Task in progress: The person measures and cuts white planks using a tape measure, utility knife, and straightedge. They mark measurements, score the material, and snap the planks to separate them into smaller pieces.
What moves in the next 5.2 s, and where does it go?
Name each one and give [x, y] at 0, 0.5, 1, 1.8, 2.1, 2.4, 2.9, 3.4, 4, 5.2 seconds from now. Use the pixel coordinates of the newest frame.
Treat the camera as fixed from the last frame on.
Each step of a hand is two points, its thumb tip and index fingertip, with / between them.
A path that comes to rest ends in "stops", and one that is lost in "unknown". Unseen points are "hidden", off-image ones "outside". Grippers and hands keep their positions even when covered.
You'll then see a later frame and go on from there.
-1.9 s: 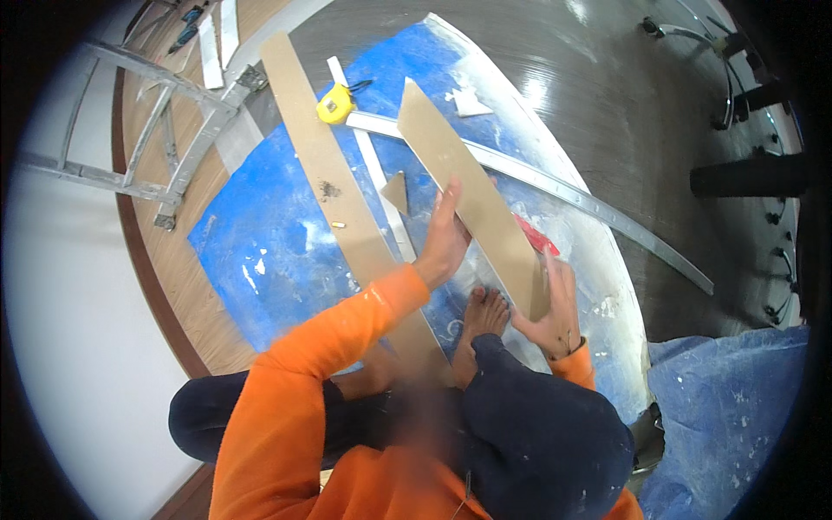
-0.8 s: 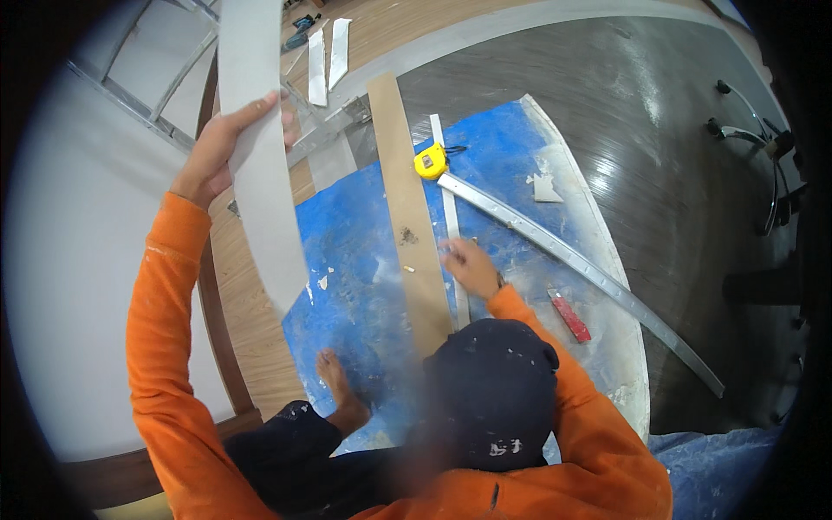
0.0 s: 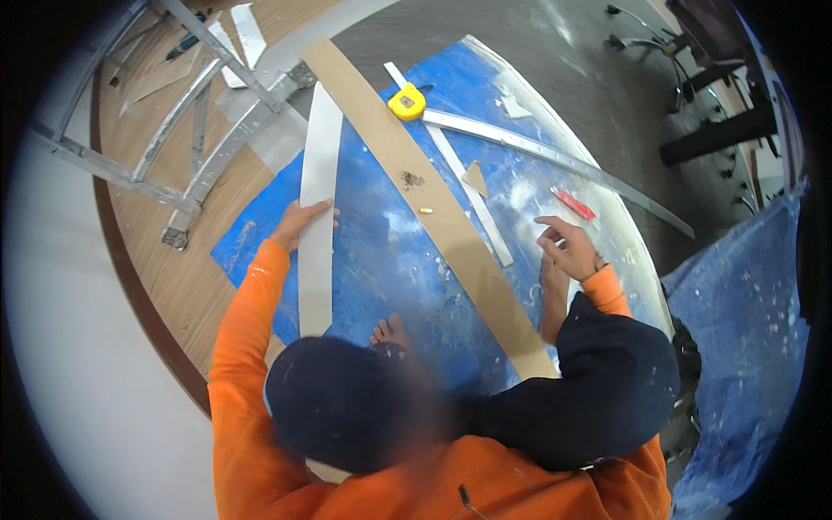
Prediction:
short white plank with angled ends: [317, 214] [319, 215] [318, 227] [310, 230] [313, 229] [313, 229] [313, 229] [313, 229] [307, 212] [430, 211]
long white plank with brown back: [439, 221] [433, 222] [442, 220] [499, 286] [502, 284] [514, 274] [494, 276] [476, 279] [473, 250] [473, 250]
left hand: [334, 204]/[331, 205] [338, 220]/[305, 198] [335, 230]/[299, 213] [334, 208]/[324, 179] [370, 163]/[364, 139] [382, 126]/[371, 128] [361, 157]/[352, 130] [344, 155]/[337, 128] [323, 195]/[285, 179] [417, 161]/[359, 154]
right hand: [546, 243]/[541, 222] [486, 306]/[489, 275] [475, 300]/[490, 264] [492, 349]/[501, 336] [487, 348]/[493, 330] [584, 390]/[579, 371] [564, 365]/[564, 352] [543, 370]/[558, 355] [526, 246]/[526, 236] [478, 298]/[479, 267]

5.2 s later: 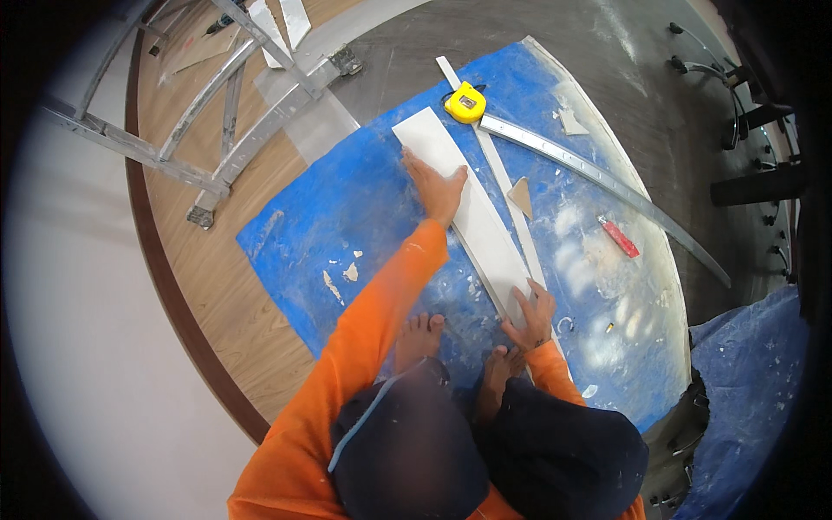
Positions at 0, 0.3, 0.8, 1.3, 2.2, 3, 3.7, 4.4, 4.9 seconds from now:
short white plank with angled ends: [473, 224] [473, 224] [473, 223] [475, 222] [467, 217] [479, 247] [464, 235] [471, 231] [471, 232]
left hand: [466, 167]/[405, 151] [458, 164]/[405, 148] [459, 161]/[402, 143] [461, 158]/[407, 135] [411, 140]/[381, 121] [404, 131]/[387, 114] [391, 141]/[383, 116] [420, 186]/[443, 188] [424, 205]/[442, 187]
right hand: [508, 320]/[514, 289] [504, 320]/[509, 289] [504, 321]/[511, 290] [504, 319]/[513, 291] [503, 321]/[508, 293] [514, 361]/[532, 336] [512, 352]/[523, 337] stops

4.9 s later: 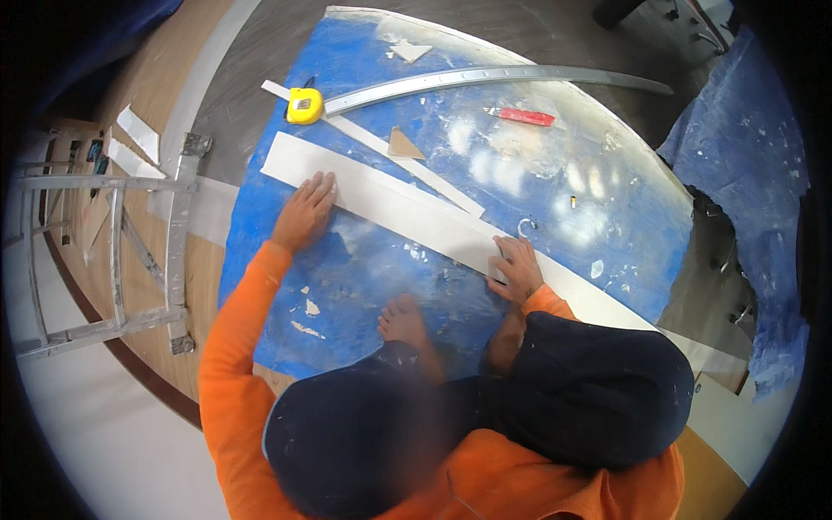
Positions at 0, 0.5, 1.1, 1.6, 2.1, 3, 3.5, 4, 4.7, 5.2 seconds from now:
short white plank with angled ends: [383, 205] [391, 207] [391, 207] [391, 207] [391, 207] [391, 207] [390, 208] [301, 118] [352, 188] [371, 192]
red utility knife: [523, 116] [515, 113] [485, 143] [425, 187] [335, 153] [336, 160] [422, 162] [614, 113] [449, 252] [472, 264]
left hand: [331, 211]/[335, 187] [389, 224]/[340, 187] [392, 226]/[340, 192] [394, 223]/[344, 187] [396, 227]/[346, 185] [396, 228]/[343, 186] [391, 238]/[394, 193] [281, 211]/[250, 180] [364, 193]/[361, 193] [306, 187]/[297, 191]
right hand: [494, 277]/[494, 259] [524, 134]/[518, 110] [482, 155]/[480, 147] [424, 199]/[426, 184] [340, 165]/[339, 144] [343, 163]/[349, 165] [420, 168]/[412, 158] [607, 118]/[596, 107] [454, 257]/[464, 229] [473, 268]/[485, 247]

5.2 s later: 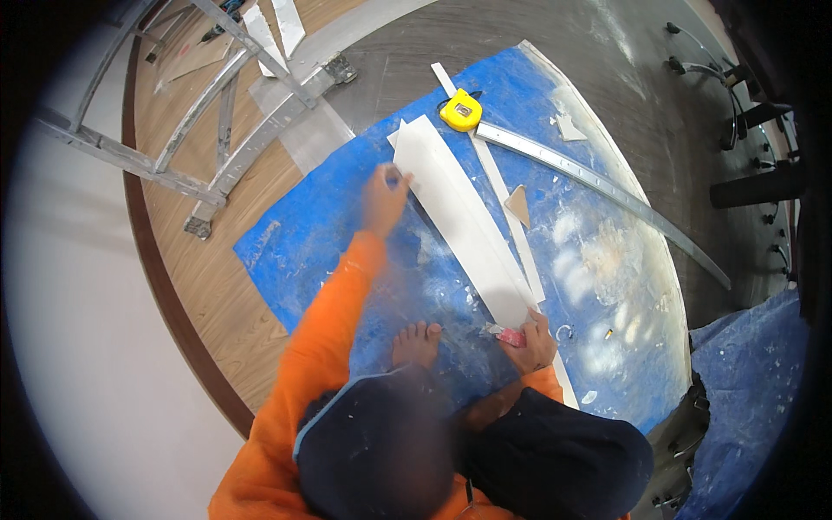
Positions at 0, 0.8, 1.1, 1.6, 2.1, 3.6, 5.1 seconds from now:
short white plank with angled ends: [463, 221] [466, 228] [465, 227] [470, 235] [472, 227] [469, 241] [453, 251]
red utility knife: [508, 335] [501, 337] [503, 332] [510, 339] [512, 339] [507, 338] [430, 143]
left hand: [412, 178]/[400, 175] [399, 170]/[401, 136] [405, 176]/[418, 142] [412, 178]/[444, 173] [415, 182]/[441, 158] [435, 229]/[468, 224] [475, 284]/[458, 219]
right hand: [501, 337]/[522, 327] [498, 339]/[518, 331] [502, 337]/[516, 313] [505, 344]/[522, 318] [507, 346]/[524, 323] [505, 347]/[521, 324] [435, 145]/[433, 145]

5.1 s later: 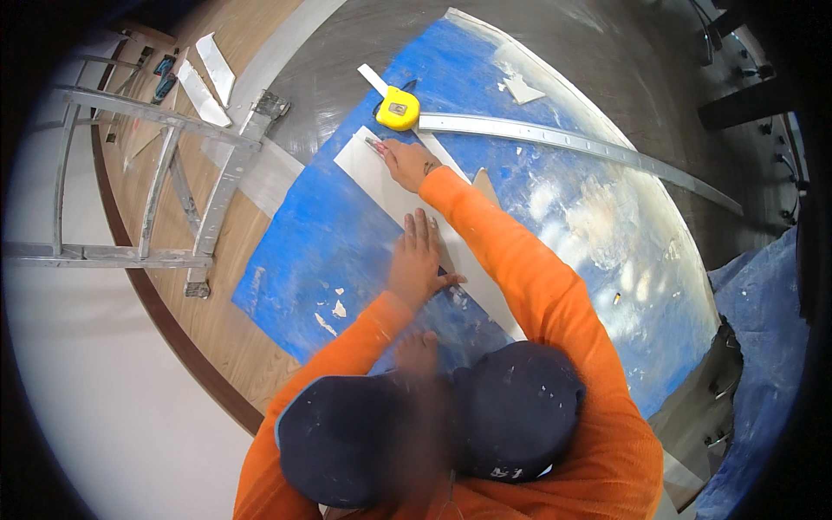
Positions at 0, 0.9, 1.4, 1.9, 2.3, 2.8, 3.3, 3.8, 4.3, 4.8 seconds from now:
red utility knife: [382, 149] [385, 156] [479, 250] [534, 316] [547, 331] [553, 338] [554, 342] [556, 340] [560, 344] [494, 220]
left hand: [463, 280]/[430, 219] [461, 279]/[433, 220] [455, 276]/[426, 216] [450, 272]/[421, 213] [447, 269]/[421, 214] unknown
right hand: [386, 151]/[387, 150] [392, 167]/[391, 157] [488, 269]/[483, 247] [540, 340]/[537, 312] [550, 356]/[550, 325] [558, 362]/[558, 334] [559, 368]/[559, 337] [562, 367]/[561, 338] [567, 363]/[565, 338] [499, 235]/[493, 211]

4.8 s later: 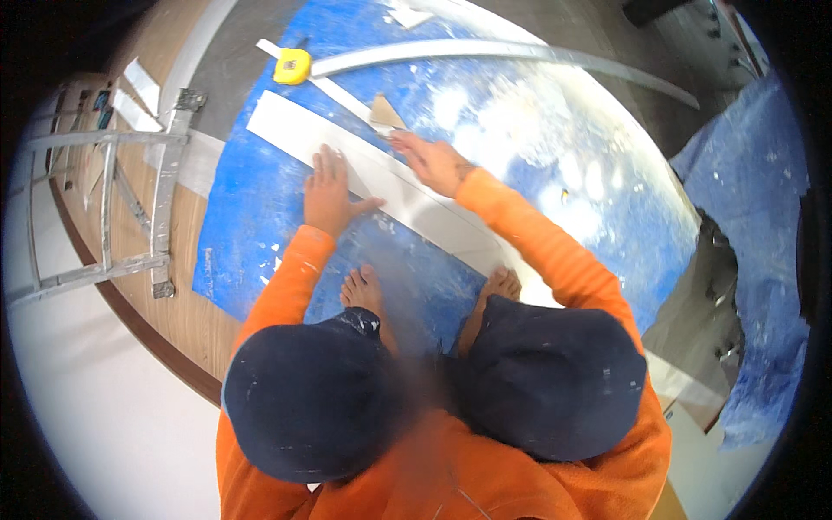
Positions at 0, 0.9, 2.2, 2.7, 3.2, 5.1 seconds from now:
long white plank with brown back: [462, 227] [462, 227] [462, 227] [462, 227] [462, 227] [445, 222]
red utility knife: [395, 140] [269, 107] [465, 232] [492, 248] [501, 256] [472, 251]
left hand: [377, 203]/[332, 152] [380, 209]/[342, 160] [365, 210]/[324, 161] [362, 208]/[322, 160] [363, 206]/[325, 157] [334, 193]/[359, 144]
right hand: [403, 153]/[392, 132] [274, 116]/[277, 109] [484, 258]/[474, 228] [509, 277]/[498, 245] [515, 281]/[505, 251] [478, 273]/[487, 243]

